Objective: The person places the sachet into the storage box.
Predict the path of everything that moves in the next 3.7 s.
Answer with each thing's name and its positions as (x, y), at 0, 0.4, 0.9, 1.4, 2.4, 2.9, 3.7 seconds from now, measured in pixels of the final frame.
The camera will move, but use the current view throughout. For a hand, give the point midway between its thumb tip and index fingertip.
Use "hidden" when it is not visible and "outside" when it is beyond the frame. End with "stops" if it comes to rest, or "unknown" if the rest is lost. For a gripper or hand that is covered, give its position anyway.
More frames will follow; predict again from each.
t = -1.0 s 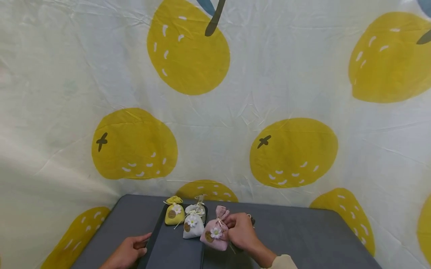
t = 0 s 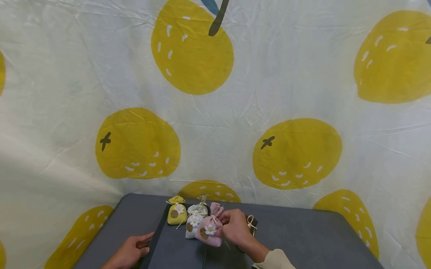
pink sachet with white flower: (210, 229) (206, 227) (200, 225) (194, 224) (183, 217) (180, 216) (175, 212)
right hand: (221, 230) (216, 229) (209, 226) (204, 225) (194, 217) (193, 216) (185, 212)

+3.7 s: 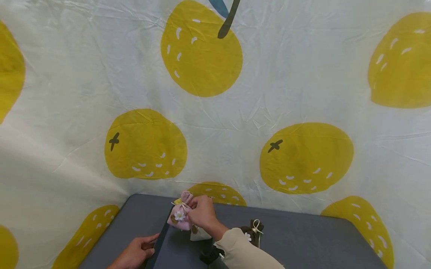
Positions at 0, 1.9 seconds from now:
pink sachet with white flower: (181, 214) (181, 227)

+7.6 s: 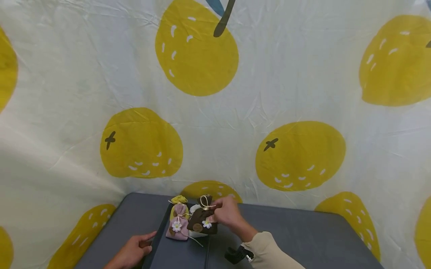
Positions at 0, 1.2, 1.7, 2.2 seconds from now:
brown sachet with white flower: (203, 219) (192, 223) (188, 225) (187, 226)
right hand: (212, 218) (202, 223) (198, 223) (196, 225)

